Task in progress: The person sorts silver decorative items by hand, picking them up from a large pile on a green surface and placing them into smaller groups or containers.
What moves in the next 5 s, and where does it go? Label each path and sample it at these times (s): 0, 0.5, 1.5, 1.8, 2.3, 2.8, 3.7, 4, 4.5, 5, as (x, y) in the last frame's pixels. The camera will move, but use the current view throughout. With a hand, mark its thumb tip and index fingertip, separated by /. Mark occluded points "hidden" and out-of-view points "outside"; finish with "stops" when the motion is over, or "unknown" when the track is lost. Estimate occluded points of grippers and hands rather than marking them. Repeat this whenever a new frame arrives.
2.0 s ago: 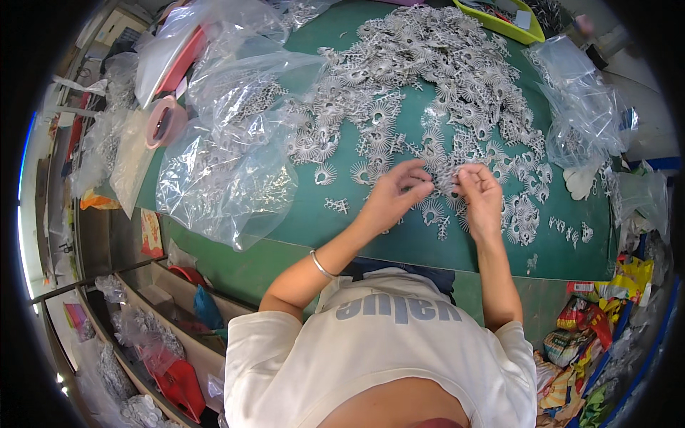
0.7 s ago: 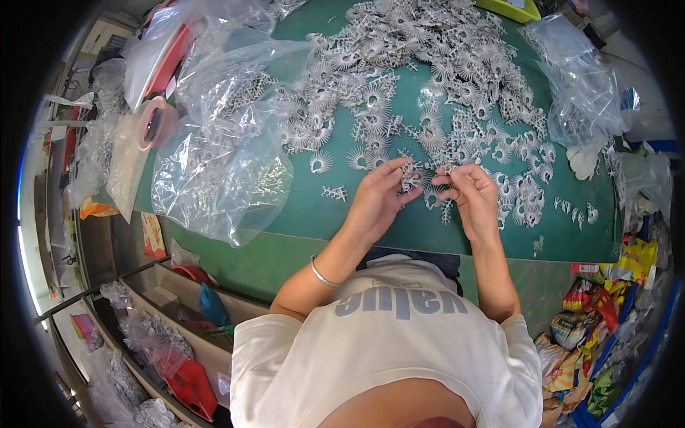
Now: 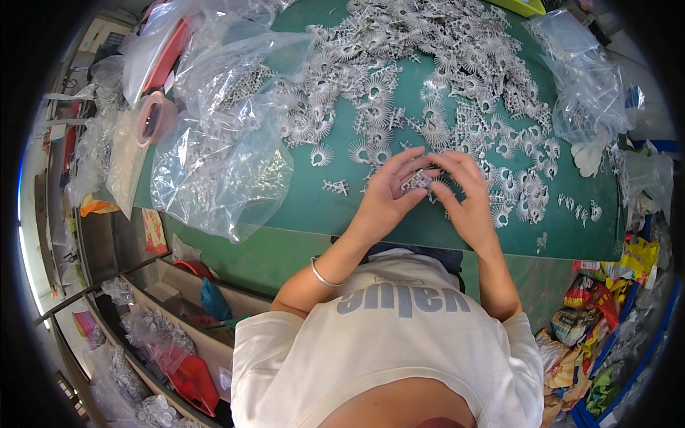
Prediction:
bunch of silver branch ornaments: (417, 181) (430, 179) (419, 177) (425, 190) (415, 183) (411, 179) (403, 186) (407, 176) (405, 173) (403, 170)
silver branch ornament: hidden hidden (461, 181) (454, 179) (441, 176) (446, 175) (569, 134) hidden hidden hidden
left hand: (428, 190)/(423, 150) (419, 177)/(427, 170) (407, 166)/(417, 175) (412, 176)/(419, 180) (403, 167)/(417, 177) (395, 163)/(412, 173) (390, 170)/(405, 172) (425, 173)/(420, 163) (425, 163)/(425, 159) (427, 167)/(428, 168)
right hand: (435, 183)/(435, 163) (444, 171)/(441, 165) (463, 159)/(452, 164) (431, 179)/(424, 175) (448, 172)/(445, 177) (463, 180)/(444, 153) (563, 132)/(567, 122) (474, 161)/(479, 140) (459, 157)/(464, 153) (474, 168)/(471, 156)

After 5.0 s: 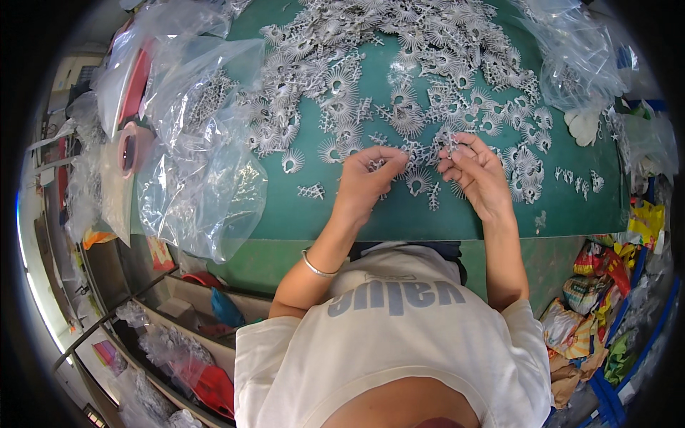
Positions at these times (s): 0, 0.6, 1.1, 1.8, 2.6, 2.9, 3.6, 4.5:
bunch of silver branch ornaments: (377, 165) (371, 165) (401, 169) (445, 177) hidden hidden hidden hidden
silver branch ornament: (452, 146) (479, 150) (480, 164) (484, 179) (563, 190) hidden hidden hidden
silver branch ornament: hidden hidden hidden hidden hidden hidden (465, 164) (489, 173)
left hand: (402, 158)/(404, 158) (374, 170)/(381, 148) (378, 159)/(388, 143) (461, 182)/(467, 161) (431, 171)/(427, 152) (428, 167)/(425, 150) (441, 190)/(443, 158) (407, 170)/(415, 161)
right hand: (455, 152)/(450, 138) (467, 152)/(463, 146) (460, 157)/(465, 151) (469, 175)/(461, 171) (551, 174)/(555, 165) (464, 165)/(457, 149) (475, 164)/(461, 165) (492, 154)/(482, 149)

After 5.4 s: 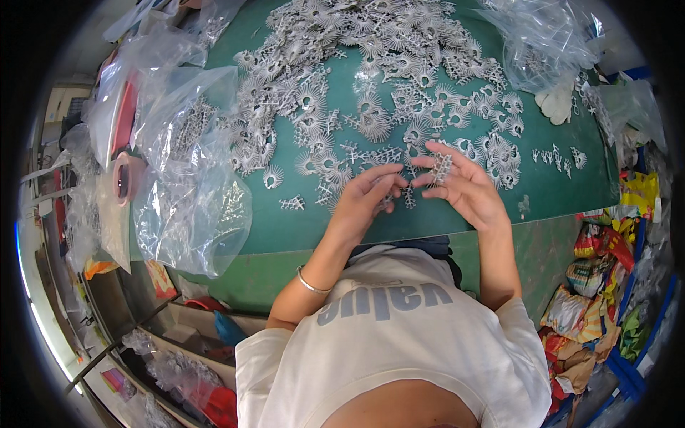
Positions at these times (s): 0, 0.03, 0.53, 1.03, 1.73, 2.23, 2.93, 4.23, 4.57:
bunch of silver branch ornaments: (385, 196) (388, 196) (368, 188) (349, 165) (356, 170) (362, 164) (366, 189) (350, 149) (346, 170)
left hand: (389, 175)/(402, 169) (389, 171)/(403, 166) (389, 184)/(394, 178) (365, 161)/(363, 151) (375, 163)/(379, 149) (382, 155)/(382, 143) (373, 163)/(377, 153) (353, 141)/(360, 125) (345, 146)/(359, 136)
right hand: (444, 180)/(426, 146) (440, 182)/(424, 148) (437, 163)/(439, 143) (425, 154)/(424, 141) (415, 147)/(422, 119) (414, 165)/(410, 141) (411, 116)/(410, 102) (430, 123)/(429, 121) (420, 101)/(428, 88)

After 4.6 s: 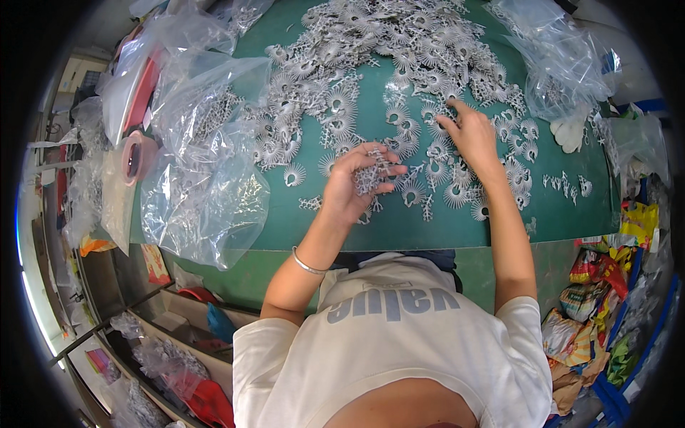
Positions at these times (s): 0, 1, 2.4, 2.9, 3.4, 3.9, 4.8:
bunch of silver branch ornaments: (370, 177) (374, 187) (386, 202) (390, 206) (394, 211) (385, 225) (377, 243)
left hand: (373, 153)/(387, 145) (379, 160)/(386, 155) (390, 174)/(399, 170) (396, 179)/(403, 173) (401, 185)/(409, 179) (392, 198)/(404, 193) (371, 217)/(394, 215)
right hand: (444, 118)/(453, 106) (459, 120)/(462, 111) (458, 188)/(442, 182) (514, 154)/(517, 143) (492, 200)/(495, 187) (463, 196)/(458, 191) (384, 199)/(380, 183)

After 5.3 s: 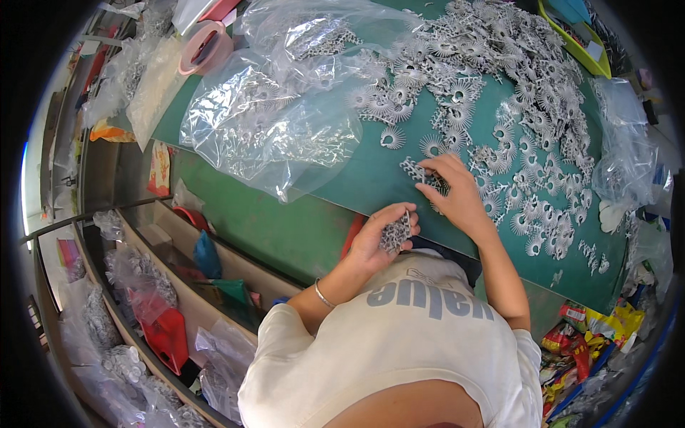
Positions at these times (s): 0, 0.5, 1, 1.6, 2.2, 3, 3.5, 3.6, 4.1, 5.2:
bunch of silver branch ornaments: (396, 232) (411, 206) (413, 203) (418, 208) (420, 209) (421, 204) (425, 206) stops
silver branch ornament: (413, 169) (433, 200) hidden hidden hidden hidden hidden hidden hidden hidden
left hand: (398, 206)/(411, 205) (421, 191)/(427, 186) (428, 201)/(432, 200) (433, 206)/(436, 207) (433, 207)/(434, 207) (436, 199)/(435, 197) (441, 202)/(438, 196) (442, 202)/(439, 196) (449, 206)/(448, 201) (445, 203)/(443, 197)
right hand: (422, 189)/(424, 166) (436, 217)/(437, 190) (444, 219)/(446, 198) (444, 230)/(452, 203) (448, 226)/(450, 198) (448, 222)/(455, 198) (449, 215)/(457, 196) (448, 216)/(456, 196) (454, 213)/(456, 198) (453, 217)/(459, 198)

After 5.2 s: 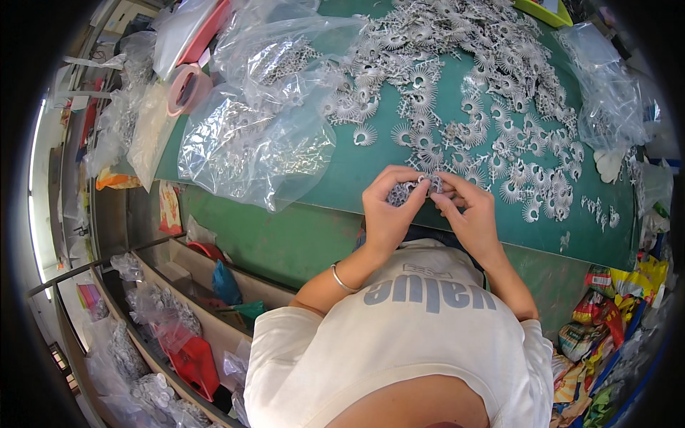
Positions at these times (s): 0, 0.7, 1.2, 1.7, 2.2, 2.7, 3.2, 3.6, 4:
bunch of silver branch ornaments: (407, 192) (414, 202) (407, 193) (410, 195) (408, 191) (417, 205) (402, 181) (276, 61) hidden
small silver ornament piece: hidden hidden (447, 184) (444, 186) (458, 189) (474, 177) (488, 180) (487, 173) hidden
left hand: (423, 185)/(420, 179) (429, 194)/(426, 185) (427, 190)/(423, 179) (430, 189)/(426, 182) (428, 187)/(426, 178) (421, 179)/(433, 180) (394, 150)/(413, 152) (250, 65)/(263, 46) (419, 167)/(422, 154)
right hand: (436, 198)/(438, 178) (437, 200)/(427, 186) (454, 196)/(445, 171) (448, 197)/(441, 172) (451, 202)/(450, 177) (483, 177)/(474, 168) (487, 180)/(489, 165) (487, 178)/(483, 164) (513, 190)/(514, 187)

